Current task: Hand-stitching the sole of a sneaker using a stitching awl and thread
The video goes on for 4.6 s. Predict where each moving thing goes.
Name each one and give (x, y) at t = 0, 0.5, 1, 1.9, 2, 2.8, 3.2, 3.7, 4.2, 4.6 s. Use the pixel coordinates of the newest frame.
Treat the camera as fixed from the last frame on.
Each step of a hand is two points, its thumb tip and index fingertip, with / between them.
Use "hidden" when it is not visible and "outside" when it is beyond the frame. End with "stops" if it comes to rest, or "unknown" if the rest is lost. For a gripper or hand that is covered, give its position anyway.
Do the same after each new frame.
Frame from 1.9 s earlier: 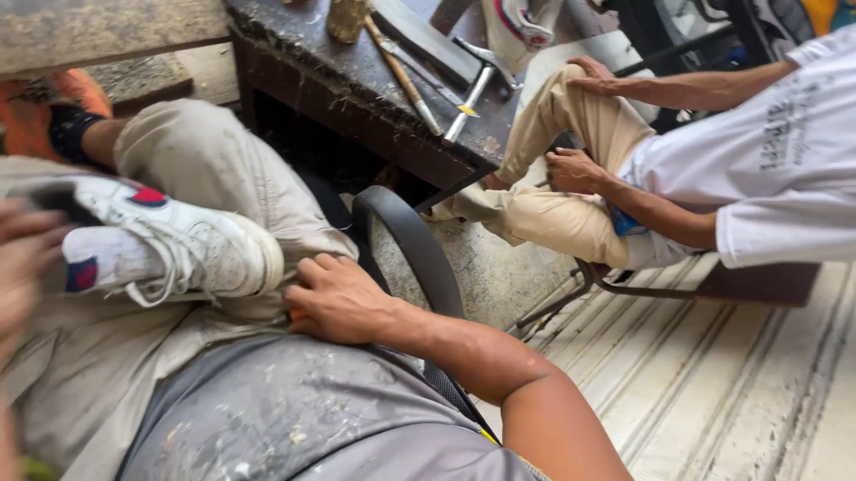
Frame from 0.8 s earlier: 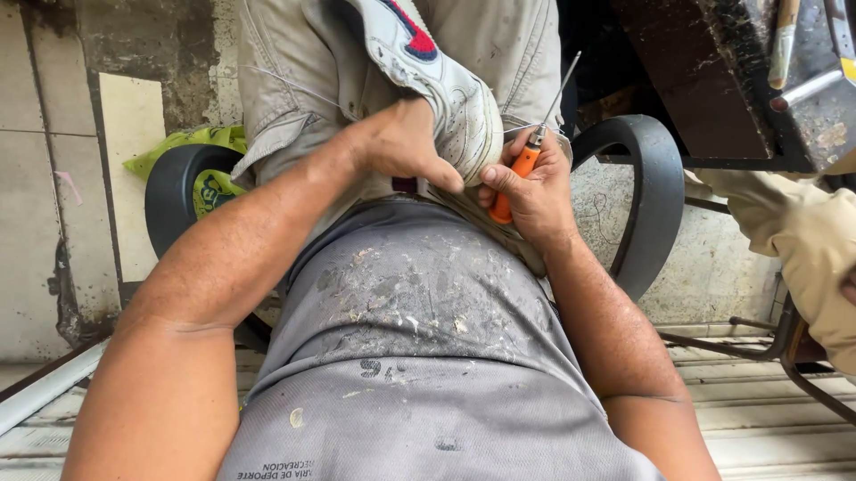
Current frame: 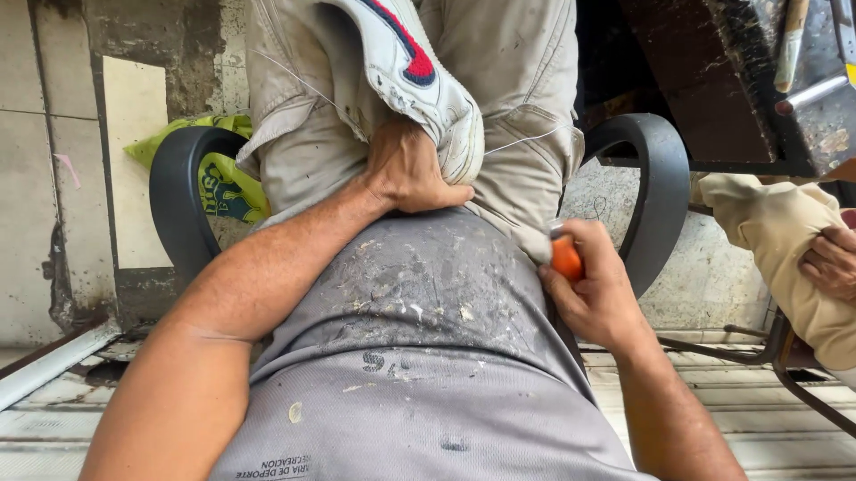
white sneaker with red and navy swoosh: (417, 83) (422, 88) (426, 98) (430, 97) (432, 89) (433, 93) (432, 96) stops
orange-handled stitching awl: (564, 251) (538, 244) (539, 233) (527, 203) (528, 201) (538, 216) (536, 225) (518, 220) (524, 228) (516, 217)
left hand: (489, 184)/(445, 127) (463, 196)/(440, 139) (475, 196)/(448, 140) (469, 189)/(446, 141) (473, 193)/(450, 138) (467, 192)/(444, 147) (469, 181)/(451, 174) (477, 198)/(455, 151) (460, 188)/(466, 169) (457, 191)/(465, 167)
right hand: (542, 268)/(556, 223) (537, 257)/(532, 231) (549, 246)/(534, 219) (537, 212)/(516, 207) (530, 212)/(515, 198) (540, 230)/(525, 203) (536, 237)/(522, 207) (526, 240)/(510, 211) (520, 236)/(506, 205) (518, 234)/(503, 213)

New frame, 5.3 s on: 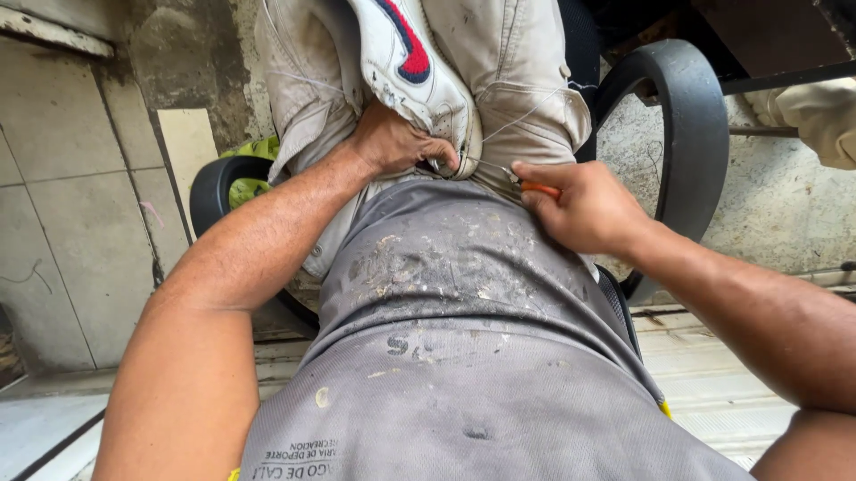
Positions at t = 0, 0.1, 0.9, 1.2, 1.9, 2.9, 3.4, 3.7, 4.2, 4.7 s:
white sneaker with red and navy swoosh: (413, 80) (412, 78) (402, 79) (371, 90) (377, 93) (378, 98) (387, 104) (379, 104) (381, 98) (393, 77)
orange-handled stitching awl: (532, 186) (525, 180) (569, 178) (590, 177) (615, 196) (514, 183) (528, 197) (603, 191) (525, 186) (520, 157)
left hand: (470, 164)/(458, 143) (468, 161)/(455, 142) (451, 179)/(438, 155) (454, 181)/(443, 168) (445, 187)/(438, 183) (431, 192)/(453, 158) (427, 194)/(455, 149) (414, 186)/(450, 164) (442, 196)/(464, 145) (460, 171)/(473, 134)
right hand: (527, 197)/(509, 171) (530, 198)/(507, 174) (479, 177)/(485, 170) (472, 162)/(513, 159) (510, 177)/(506, 177) (517, 190)/(518, 202) (532, 202)/(519, 192) (614, 198)/(608, 197) (530, 194)/(518, 178) (492, 176)/(512, 178)

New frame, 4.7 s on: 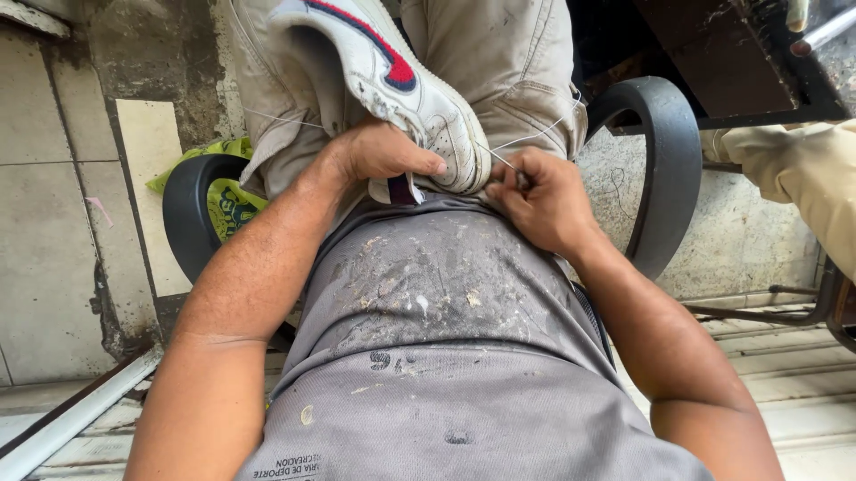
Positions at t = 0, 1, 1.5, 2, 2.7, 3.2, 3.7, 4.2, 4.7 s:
white sneaker with red and navy swoosh: (396, 87) (420, 75) stops
orange-handled stitching awl: (519, 174) (567, 222) (552, 221) (554, 212) (530, 180) (550, 203) (540, 187) (543, 192) (537, 195)
left hand: (457, 184)/(470, 149) (488, 173)/(426, 109) (478, 167)/(429, 116) (478, 168)/(430, 117) (476, 170)/(427, 105) (474, 170)/(427, 108) (475, 172)/(428, 109) (475, 168)/(432, 121) (480, 170)/(433, 122)
right hand: (490, 191)/(511, 193) (537, 250)/(549, 196) (550, 241)/(544, 203) (560, 236)/(544, 201) (558, 206)/(532, 178) (566, 227)/(538, 196) (567, 207)/(530, 184) (554, 216)/(549, 212) (559, 218)/(535, 206)

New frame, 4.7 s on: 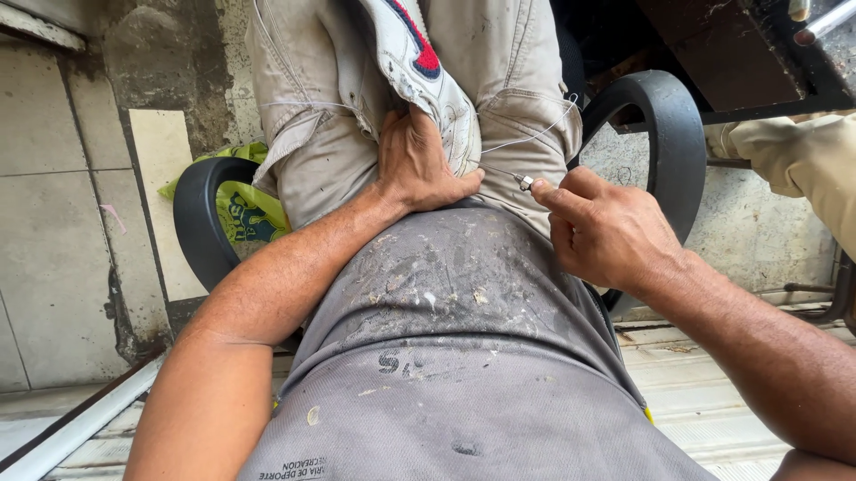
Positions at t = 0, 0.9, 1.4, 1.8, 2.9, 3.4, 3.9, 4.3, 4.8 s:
white sneaker with red and navy swoosh: (423, 73) (412, 84) stops
orange-handled stitching awl: (538, 190) (549, 196) (548, 200) (546, 201) (544, 201) (537, 192) (543, 190) (539, 198) (520, 184)
left hand: (481, 167)/(433, 121) (449, 175)/(443, 154) (446, 175)/(440, 155) (438, 174)/(434, 154) (441, 173)/(436, 155) (438, 172)/(433, 160) (438, 171)/(436, 159) (438, 171)/(435, 160) (456, 178)/(446, 163)
right hand: (561, 212)/(536, 201) (554, 218)/(531, 206) (538, 216)/(535, 206) (535, 220)/(532, 211) (530, 217)/(528, 209) (532, 217)/(528, 211) (542, 208)/(519, 199) (524, 212)/(517, 195) (517, 211)/(515, 207)

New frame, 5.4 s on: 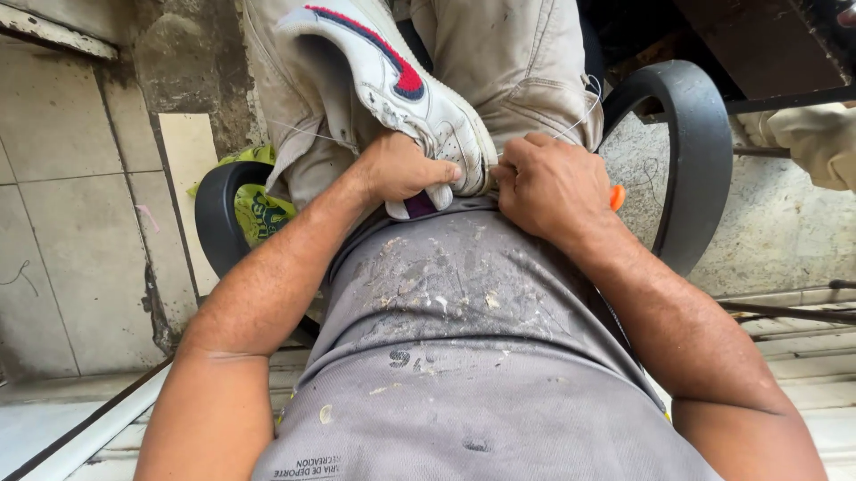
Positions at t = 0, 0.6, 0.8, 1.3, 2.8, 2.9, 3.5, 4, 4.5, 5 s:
white sneaker with red and navy swoosh: (401, 99) (390, 86) (394, 61) (402, 56) (436, 71) (420, 51) (390, 62) (396, 50) (406, 55) (413, 48)
orange-handled stitching awl: (595, 192) (610, 176) (654, 91) (664, 93) (604, 64) (604, 64) (653, 87) (638, 114) (677, 51) (645, 182)
white stitching thread: (578, 123) (578, 123) (578, 123) (578, 123) (376, 78) (518, 77) hidden hidden hidden (587, 75)
left hand: (459, 181)/(440, 150) (465, 151)/(457, 153) (496, 133)/(485, 117) (507, 90)/(490, 105) (373, 35)/(397, 10) (415, 78)/(418, 49) (446, 86)/(473, 97) (464, 104)/(491, 96) (483, 51)/(441, 86) (475, 58)/(444, 71)
right hand: (497, 170)/(517, 170) (503, 151)/(529, 157) (521, 97)/(545, 104) (527, 84)/(552, 100) (481, 143)/(480, 125) (477, 155)/(478, 132) (538, 98)/(537, 101) (542, 88)/(543, 97) (535, 89)/(564, 80) (512, 211)/(519, 165)

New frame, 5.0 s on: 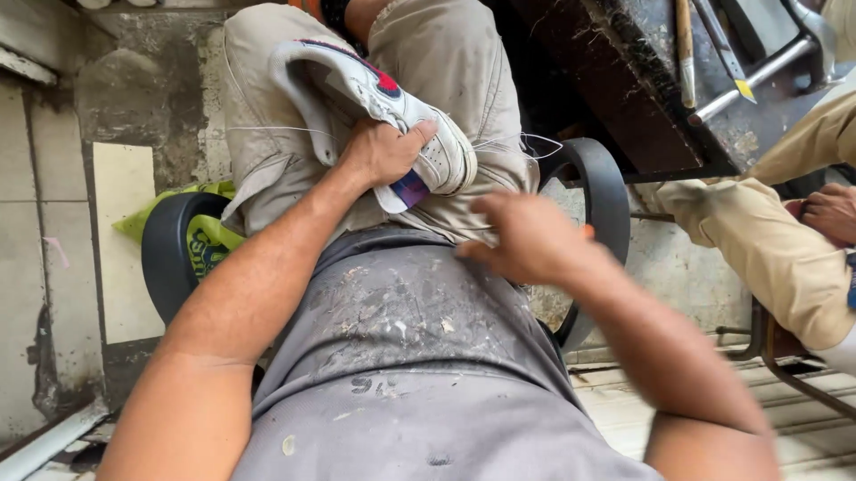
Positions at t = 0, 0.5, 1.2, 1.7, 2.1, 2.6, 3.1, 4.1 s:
white sneaker with red and navy swoosh: (379, 110) (376, 113) (376, 112) (388, 107) (395, 112) (388, 116) (381, 117) (392, 121)
orange-handled stitching awl: (568, 231) (491, 233) stops
white stitching thread: (522, 144) (496, 149) (531, 139) (518, 146) (594, 129) (249, 112) (237, 149) (275, 91)
left hand: (432, 123)/(404, 131) (434, 123)/(410, 122) (428, 125)/(422, 132) (438, 108)/(387, 120) (408, 182)/(376, 136) (66, 51)/(100, 103) (27, 70)/(59, 118) (402, 184)/(424, 178)
right hand: (463, 252)/(468, 213) (518, 150)/(528, 160) (576, 151)/(598, 147) (540, 129)/(555, 115) (691, 97)/(716, 92) (444, 199)/(473, 127) (445, 192)/(497, 184) (474, 199)/(476, 190)

